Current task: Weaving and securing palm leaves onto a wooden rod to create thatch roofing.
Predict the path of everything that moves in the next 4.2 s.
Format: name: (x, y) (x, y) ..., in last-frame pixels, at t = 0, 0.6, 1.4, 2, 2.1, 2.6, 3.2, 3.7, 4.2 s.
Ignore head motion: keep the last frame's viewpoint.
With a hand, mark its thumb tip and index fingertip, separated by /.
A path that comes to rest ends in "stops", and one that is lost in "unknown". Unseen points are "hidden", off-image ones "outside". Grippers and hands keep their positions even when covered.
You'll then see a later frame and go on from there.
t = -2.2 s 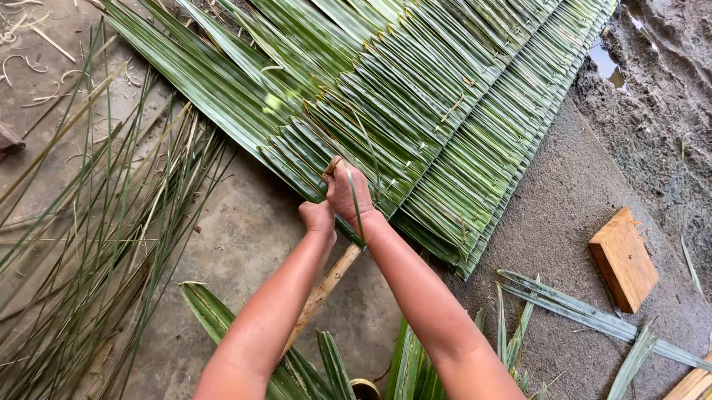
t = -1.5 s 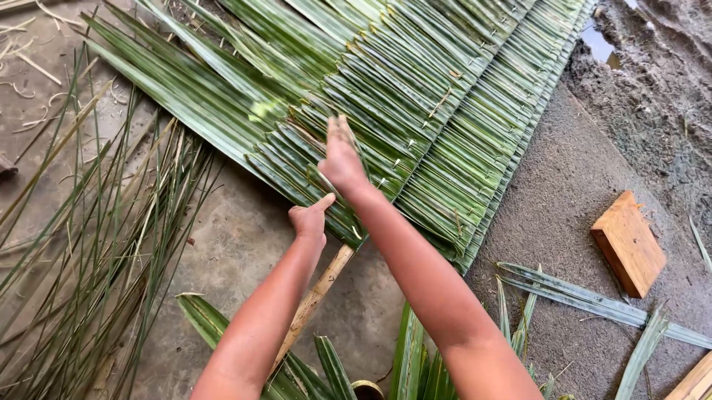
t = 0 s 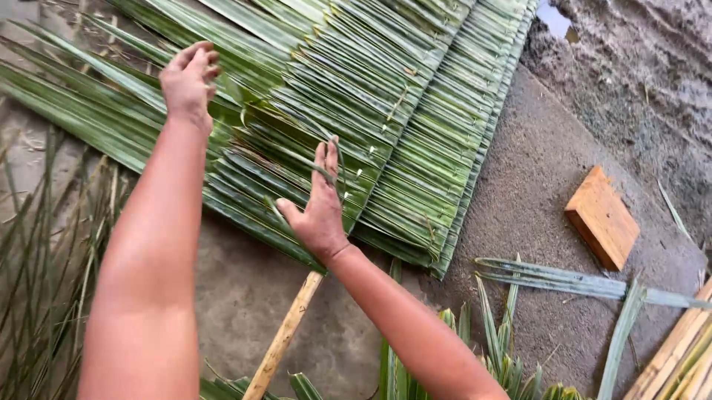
thin green binding strip: (328, 174) (327, 179) (313, 209) (301, 145) (290, 143) (337, 171) (324, 233) (247, 280) (315, 153)
left hand: (200, 51)/(205, 42) (225, 114)/(227, 127) (209, 176)/(219, 199) (315, 230)/(308, 238) (313, 230)/(306, 239) (315, 236)/(305, 248) (312, 240)/(303, 256) (315, 242)/(306, 251) (310, 241)/(306, 247)
right hand: (281, 200)/(321, 143) (279, 202)/(319, 146) (364, 230)/(352, 208) (316, 251)/(327, 252) (312, 257)/(322, 261) (298, 312)/(307, 270) outside/(285, 357) (307, 346)/(301, 346) (301, 262)/(310, 270)

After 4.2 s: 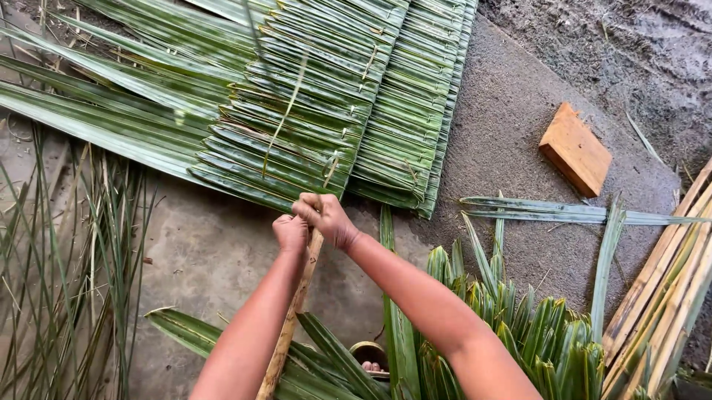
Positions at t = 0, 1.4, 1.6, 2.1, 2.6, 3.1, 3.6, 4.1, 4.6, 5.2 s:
thin green binding strip: (291, 106) (363, 207) (406, 218) (514, 153) stops
long dark green palm leaf: hidden hidden hidden hidden hidden (463, 329) (454, 307) (432, 338) (435, 348) (432, 348)
left hand: (303, 211)/(300, 217) (301, 199)/(299, 213) (284, 193)/(287, 201) (252, 215)/(252, 212) unknown
right hand: (293, 210)/(303, 219) (273, 302)/(290, 342) (319, 261)/(324, 252) (487, 334)/(494, 313) (488, 390)/(490, 374) (464, 365)/(490, 351) (465, 331)/(462, 311) (470, 342)/(477, 332) (453, 359)/(464, 358) (473, 380)/(499, 375)

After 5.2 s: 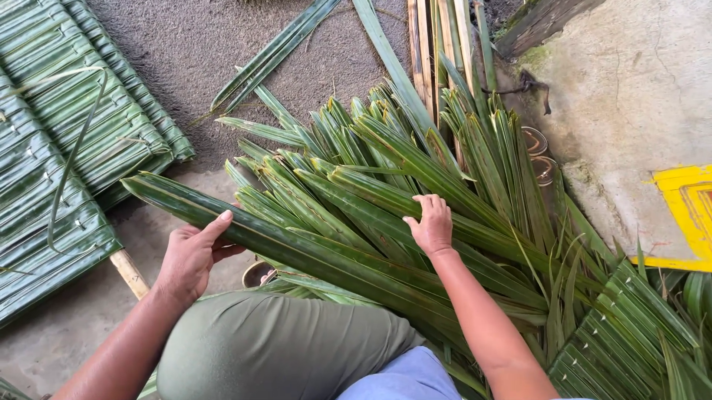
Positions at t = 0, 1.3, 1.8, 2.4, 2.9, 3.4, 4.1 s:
long dark green palm leaf: (311, 258) (305, 262) (305, 263) (298, 262) stops
left hand: (229, 210)/(230, 224) (223, 216)/(226, 231) (224, 214)/(225, 230) (221, 216)/(222, 233) (221, 218)/(223, 233) (218, 218)/(222, 233) (215, 220)/(219, 233)
right hand: (406, 221)/(415, 198) (382, 247)/(382, 240) (356, 239)/(362, 249) (358, 224)/(358, 202) (328, 229)/(323, 211) (317, 211)/(323, 191) (348, 201)/(341, 184)

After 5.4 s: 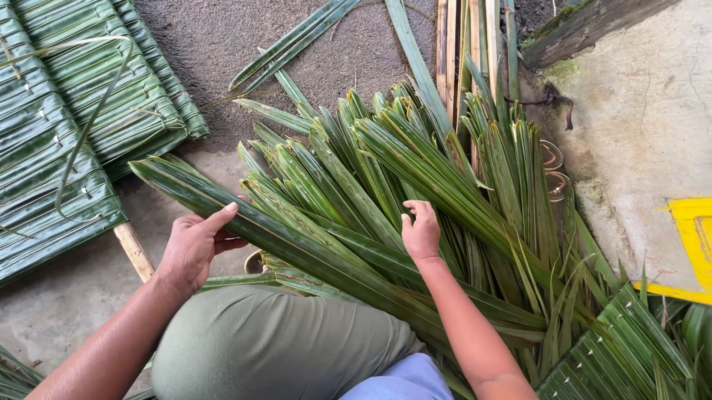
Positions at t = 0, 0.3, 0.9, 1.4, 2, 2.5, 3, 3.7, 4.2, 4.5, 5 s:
long dark green palm leaf: (311, 259) (309, 258) (304, 252) (309, 251) (305, 250) (298, 254) (295, 254) (292, 258) (253, 229) (245, 235) (244, 241)
long green palm leaf with brown midrib: hidden hidden hidden hidden hidden hidden (398, 205) (348, 205) (281, 210) (272, 210) (269, 215)
long green palm leaf: (412, 267) (412, 267) (394, 256) (395, 211) (409, 220) (407, 228) hidden hidden hidden hidden hidden
left hand: (236, 201)/(237, 217) (236, 201)/(235, 218) (230, 200)/(224, 214) (226, 199)/(226, 206) (228, 211)/(228, 195) (227, 214)/(229, 200) (214, 216)/(225, 207) (227, 203)/(226, 203) (213, 192)/(222, 186) (205, 200)/(213, 193) (204, 204)/(201, 191)
right hand: (402, 217)/(402, 204) (390, 218)/(403, 191) (366, 238)/(369, 225) (379, 199)/(381, 196) (360, 222)/(360, 198) (364, 278)/(350, 250) (382, 211)/(395, 177) (349, 212)/(344, 198) (310, 230)/(300, 223) (301, 232)/(290, 221) (287, 236)/(278, 224)

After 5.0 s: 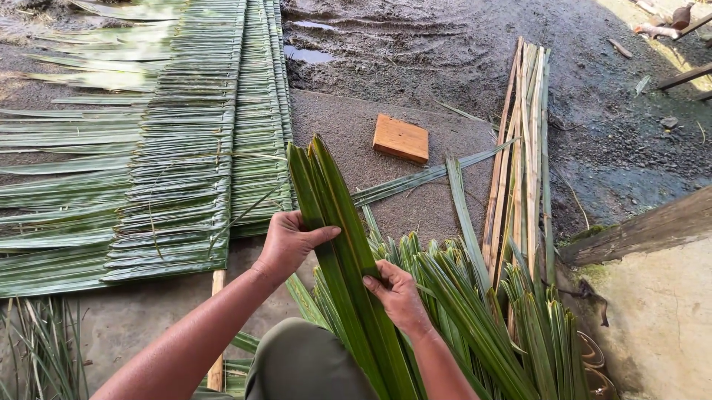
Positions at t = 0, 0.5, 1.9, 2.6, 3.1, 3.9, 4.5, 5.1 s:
long dark green palm leaf: (337, 272) (322, 239) (305, 300) (305, 294) (297, 293) (298, 292) (315, 294) (318, 291)
long green palm leaf with brown midrib: (362, 261) (344, 222) (313, 284) (306, 277) (299, 277) (296, 278) (312, 277) (316, 276)
left hand: (332, 235)/(333, 226) (305, 178)/(290, 168) (186, 298)/(178, 308) (216, 294)/(213, 304) (228, 283)/(221, 291) (227, 285)/(220, 295) stops
right hand: (363, 284)/(360, 273) (366, 255)/(360, 248) (263, 292)/(261, 286) (261, 291)/(256, 284) (259, 291)/(258, 285) (256, 292)/(255, 287) (264, 304)/(276, 284) (271, 295)/(280, 284)

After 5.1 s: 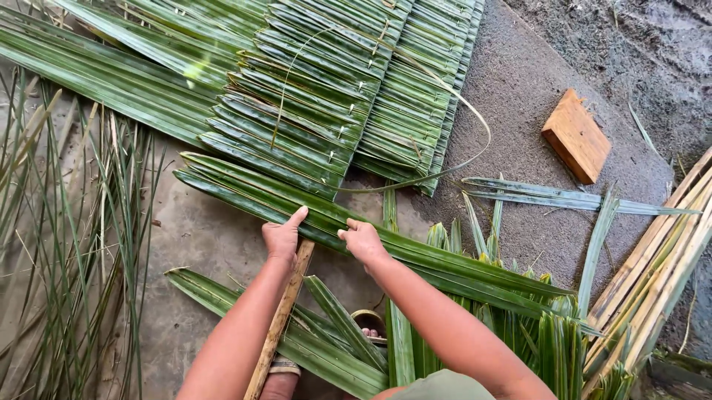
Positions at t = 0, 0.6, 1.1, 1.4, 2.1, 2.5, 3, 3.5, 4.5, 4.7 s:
long dark green palm leaf: (389, 258) (376, 246) (368, 243) (283, 216) (218, 195) (215, 202) (215, 198) (219, 200) (227, 188) (227, 190)
long green palm leaf with brown midrib: (395, 242) (382, 237) (375, 235) (284, 187) (222, 172) (218, 176) (219, 174) (224, 179) (233, 171) (233, 173)
left hand: (310, 207)/(296, 214) (311, 204)/(299, 213) (297, 210)/(331, 230) (243, 181)/(233, 191) (312, 199)/(299, 206) (312, 195)/(295, 209) (311, 197)/(296, 207) (308, 196)/(297, 209) (316, 194)/(300, 203) (316, 194)/(300, 201)
right hand: (339, 233)/(348, 223) (313, 204)/(322, 209) (322, 203)/(327, 202) (327, 204)/(331, 204) (322, 203)/(328, 203) (328, 198)/(328, 201) (336, 197)/(335, 199) (324, 239)/(322, 241) (335, 223)/(330, 229) (337, 222)/(331, 228)

